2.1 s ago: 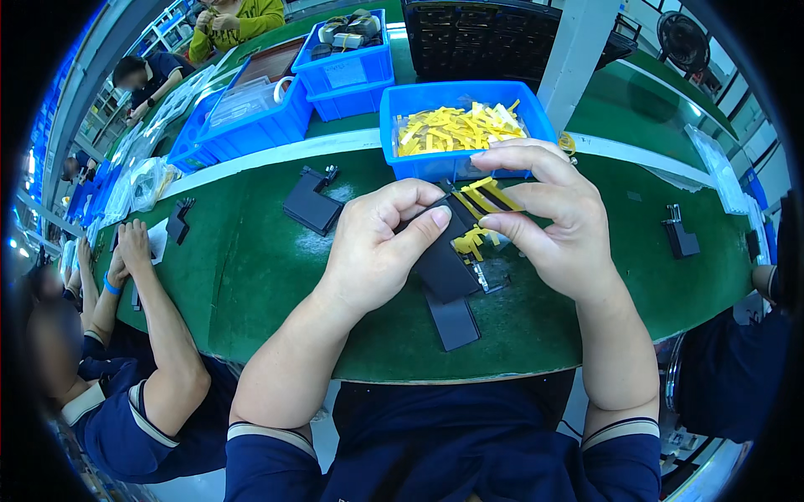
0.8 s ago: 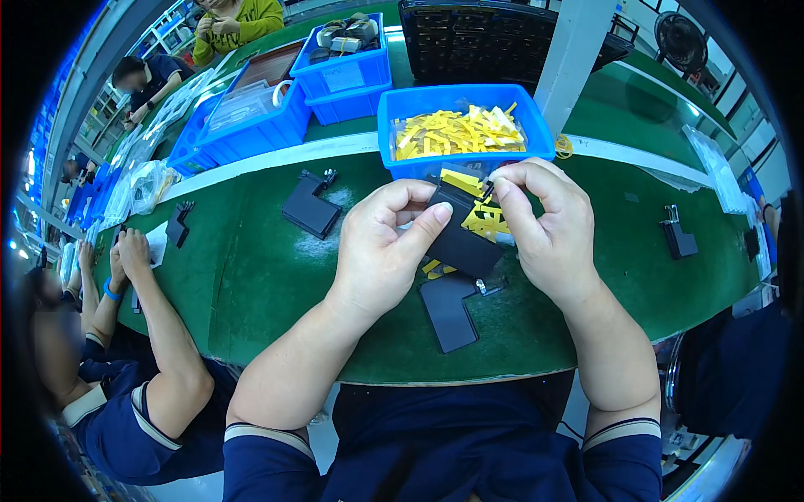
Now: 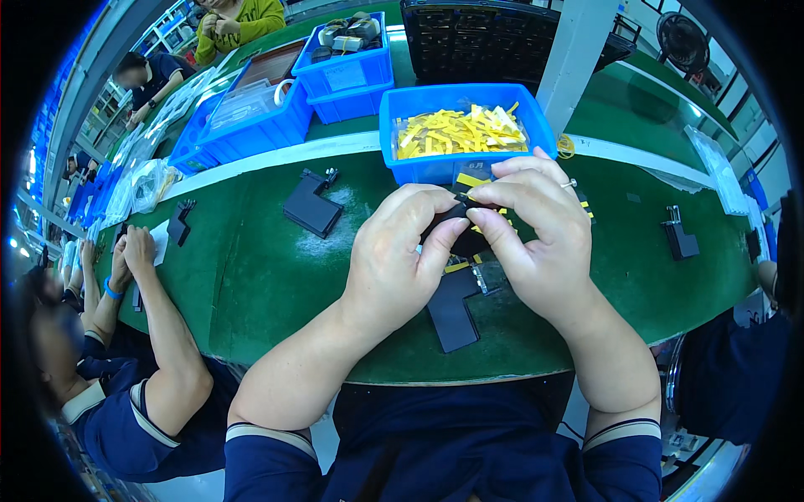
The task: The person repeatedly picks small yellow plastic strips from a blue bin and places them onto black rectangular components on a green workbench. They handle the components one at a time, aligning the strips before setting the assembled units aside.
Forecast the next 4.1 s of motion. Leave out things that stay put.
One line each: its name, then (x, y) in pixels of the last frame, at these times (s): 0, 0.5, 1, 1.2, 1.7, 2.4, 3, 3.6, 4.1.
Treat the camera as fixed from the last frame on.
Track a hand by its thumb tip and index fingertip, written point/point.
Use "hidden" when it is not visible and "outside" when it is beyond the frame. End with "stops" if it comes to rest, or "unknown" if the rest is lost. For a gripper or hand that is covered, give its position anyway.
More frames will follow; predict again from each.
black L-shaped component: (460, 233) (470, 246) (460, 253) (449, 254) (418, 239) (306, 205) stops
black L-shaped component: (452, 309) (452, 309) (452, 309) (452, 309) (452, 309) (452, 309) (452, 309) (455, 309) (463, 256)
yellow strip: (472, 181) (473, 192) (473, 205) (471, 216) hidden hidden hidden hidden hidden
yellow strip: hidden hidden hidden hidden hidden (458, 207) (497, 179) (482, 188) (473, 203)
left hand: (460, 225)/(450, 208) (466, 238)/(459, 213) (444, 214)/(452, 210) (440, 216)/(447, 211) (409, 179)/(416, 157) (455, 221)/(450, 191) (403, 229)/(391, 212) (472, 286)/(459, 253) (459, 230)/(463, 214)
right hand: (483, 216)/(482, 196) (482, 225)/(488, 210) (494, 219)/(471, 167) (490, 224)/(474, 217) (475, 213)/(466, 186) (467, 213)/(461, 179) (490, 191)/(487, 178) (489, 201)/(489, 185) (486, 209)/(488, 191)

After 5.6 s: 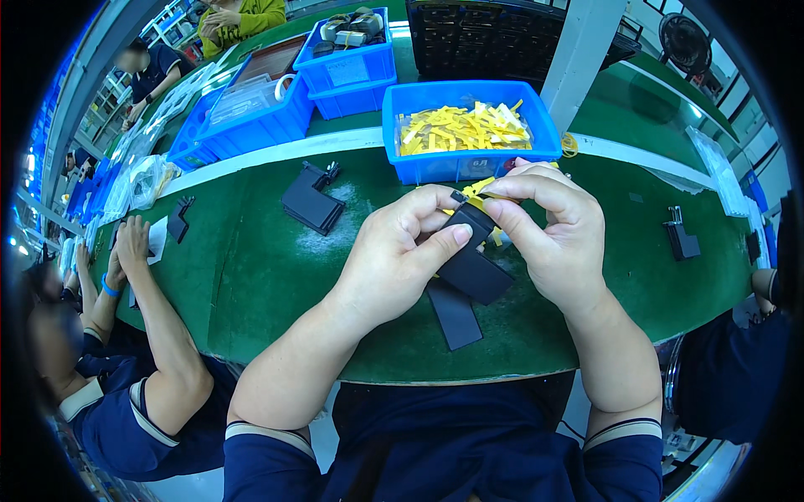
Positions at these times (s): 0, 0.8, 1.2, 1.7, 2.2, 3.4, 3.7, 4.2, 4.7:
black L-shaped component: (472, 257) (471, 251) (451, 250) (447, 258) (451, 260) (467, 233) (467, 235) (466, 232) (466, 227)
yellow strip: (477, 201) (481, 199) (469, 198) (472, 207) (475, 209) (468, 181) (467, 181) (466, 182) (473, 187)
left hand: (465, 231)/(465, 211) (459, 226)/(458, 210) (448, 212)/(450, 202) (447, 219)/(452, 215) (453, 222)/(458, 217) (450, 210)/(442, 194) (449, 208)/(445, 193) (451, 208)/(445, 193) (466, 226)/(461, 207)
right hand: (492, 206)/(490, 191) (491, 219)/(489, 190) (495, 218)/(502, 200) (501, 216)/(502, 204) (531, 186)/(535, 175) (514, 184)/(516, 166) (511, 187)/(509, 177) (505, 202)/(509, 173) (487, 219)/(497, 202)

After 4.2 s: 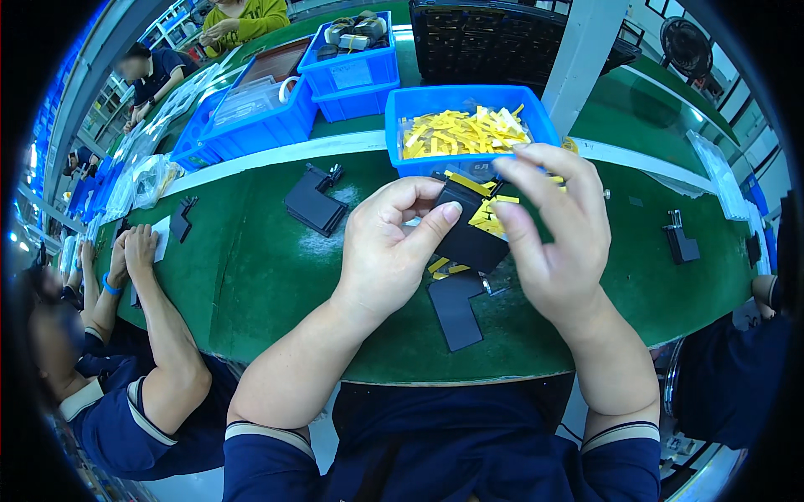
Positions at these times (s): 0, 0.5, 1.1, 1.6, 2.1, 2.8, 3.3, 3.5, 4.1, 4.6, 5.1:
black L-shaped component: (467, 233) (467, 229) (484, 249) (468, 249) (455, 263) (312, 199) stops
black L-shaped component: (455, 307) (455, 307) (455, 307) (455, 307) (455, 307) (455, 307) (455, 307) (455, 307) (476, 325) (465, 311) (478, 257)
yellow strip: (469, 184) (475, 190) (479, 198) (482, 205) (480, 212) hidden hidden hidden hidden hidden hidden
yellow strip: hidden hidden hidden hidden hidden hidden (463, 210) (469, 212) (487, 195) (488, 196) (481, 199)
left hand: (453, 211)/(447, 196) (468, 228)/(463, 210) (476, 238)/(464, 216) (452, 214)/(458, 205) (450, 214)/(457, 194) (419, 198)/(411, 176) (462, 226)/(459, 195) (457, 222)/(454, 192) (472, 342)/(464, 274) (474, 310)/(461, 273) (469, 234)/(465, 216)
right hand: (506, 205)/(510, 176) (488, 221)/(498, 205) (494, 219)/(499, 193) (503, 209)/(481, 181) (489, 216)/(480, 205) (479, 218)/(473, 189) (477, 220)/(477, 212) (478, 214)/(476, 204) (498, 198)/(493, 187) (501, 197)/(497, 185) (494, 206)/(496, 192)

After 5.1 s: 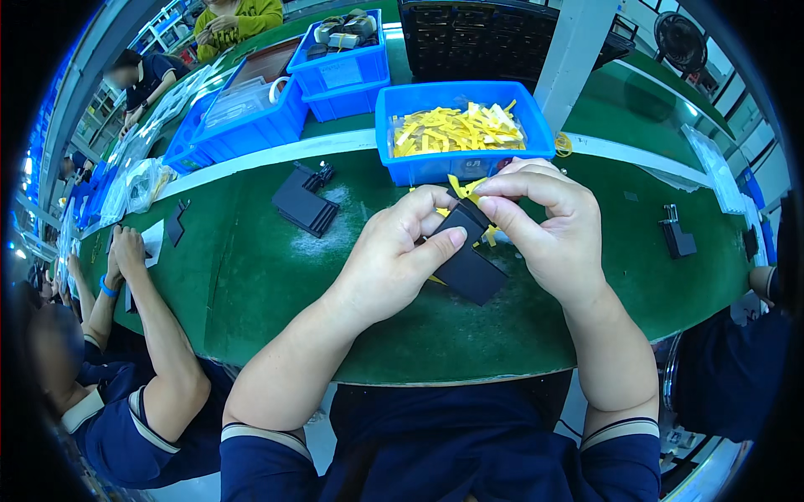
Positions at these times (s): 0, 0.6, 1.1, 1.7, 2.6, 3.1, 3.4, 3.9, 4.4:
black L-shaped component: (469, 257) (468, 259) (471, 262) (461, 262) (461, 237) (459, 238) (461, 239) (464, 237) (463, 232)
yellow strip: (472, 197) (469, 198) (470, 202) (483, 215) (463, 188) (461, 185) (461, 184) (463, 185) (469, 190)
left hand: (460, 233)/(457, 215) (460, 236)/(457, 214) (458, 242)/(456, 217) (454, 243)/(452, 217) (442, 220)/(440, 197) (442, 214)/(438, 190) (443, 213)/(442, 196) (450, 214)/(446, 199) (455, 224)/(444, 199)
right hand: (486, 204)/(487, 190) (487, 209)/(483, 193) (475, 213)/(475, 196) (492, 206)/(483, 188) (505, 180)/(509, 168) (505, 184)/(499, 166) (500, 185)/(491, 173) (501, 188)/(495, 181) (483, 211)/(487, 183)

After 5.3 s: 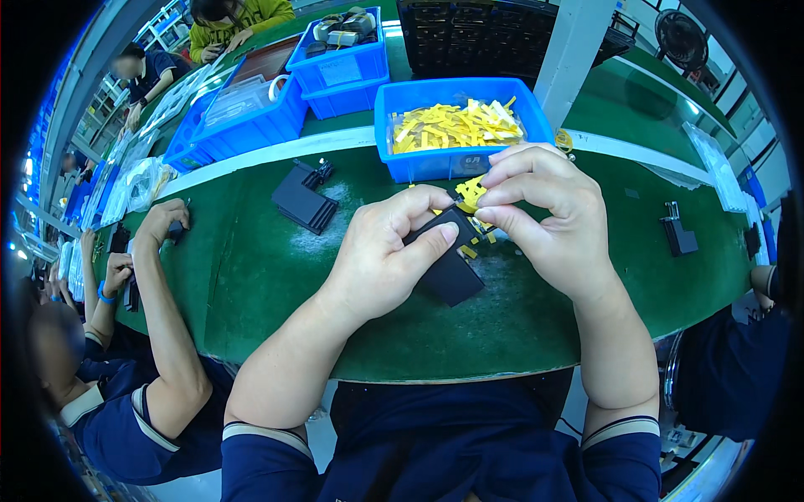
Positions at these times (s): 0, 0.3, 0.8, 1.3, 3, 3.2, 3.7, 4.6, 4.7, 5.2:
black L-shaped component: (450, 257) (453, 251) (457, 246) (467, 254) (450, 235) (458, 227) (469, 245) (459, 261) (458, 262) (338, 192)
yellow strip: (472, 206) (468, 199) (468, 191) (472, 192) (454, 180) (456, 181) hidden hidden hidden hidden
left hand: (446, 231)/(446, 213) (448, 229)/(444, 209) (450, 224)/(446, 203) (455, 229)/(455, 208) (441, 209)/(438, 193) (450, 218)/(442, 195) (465, 242)/(465, 199) (456, 231)/(453, 205) (458, 229)/(454, 204) (326, 155)/(328, 142)
right hand: (488, 212)/(495, 203) (486, 208)/(494, 202) (487, 198)/(493, 197) (478, 212)/(487, 205) (481, 214)/(476, 189) (480, 211)/(487, 191) (480, 227)/(489, 213) (491, 215)/(478, 213) (492, 216)/(481, 220) (475, 216)/(484, 202)

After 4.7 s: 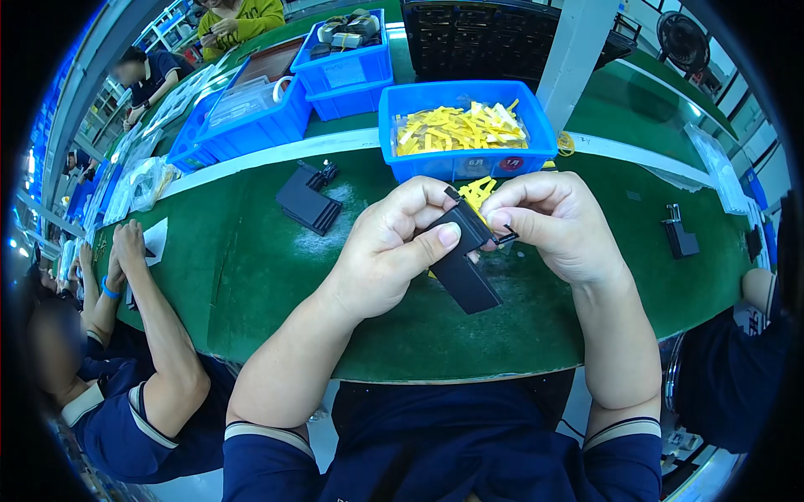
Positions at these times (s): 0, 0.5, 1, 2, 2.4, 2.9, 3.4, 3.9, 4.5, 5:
black L-shaped component: (461, 262) (341, 193) (309, 195) stops
black L-shaped component: (681, 238) (681, 238) (681, 238) (679, 237) (674, 237) (564, 275) (519, 282) (546, 301) (502, 347) (512, 311)
black L-shaped component: hidden hidden hidden hidden hidden hidden (727, 237) (684, 236) (545, 314) (532, 286)
left hand: (460, 230)/(457, 205) (329, 156)/(331, 143) (341, 165)/(323, 133) (481, 323)/(487, 316) (495, 361)/(503, 356) (509, 313)/(523, 305) (476, 267)/(493, 262) (494, 282)/(504, 286) (459, 311)/(479, 313) (503, 275)/(491, 285)
right hand: (494, 216)/(483, 220) (477, 218)/(486, 203) (492, 204)/(486, 200) (665, 247)/(697, 232) (658, 245)/(686, 227) (520, 290)/(578, 231) (518, 307)/(571, 240) (690, 232)/(685, 238) (554, 316)/(553, 314) (536, 334)/(520, 327)

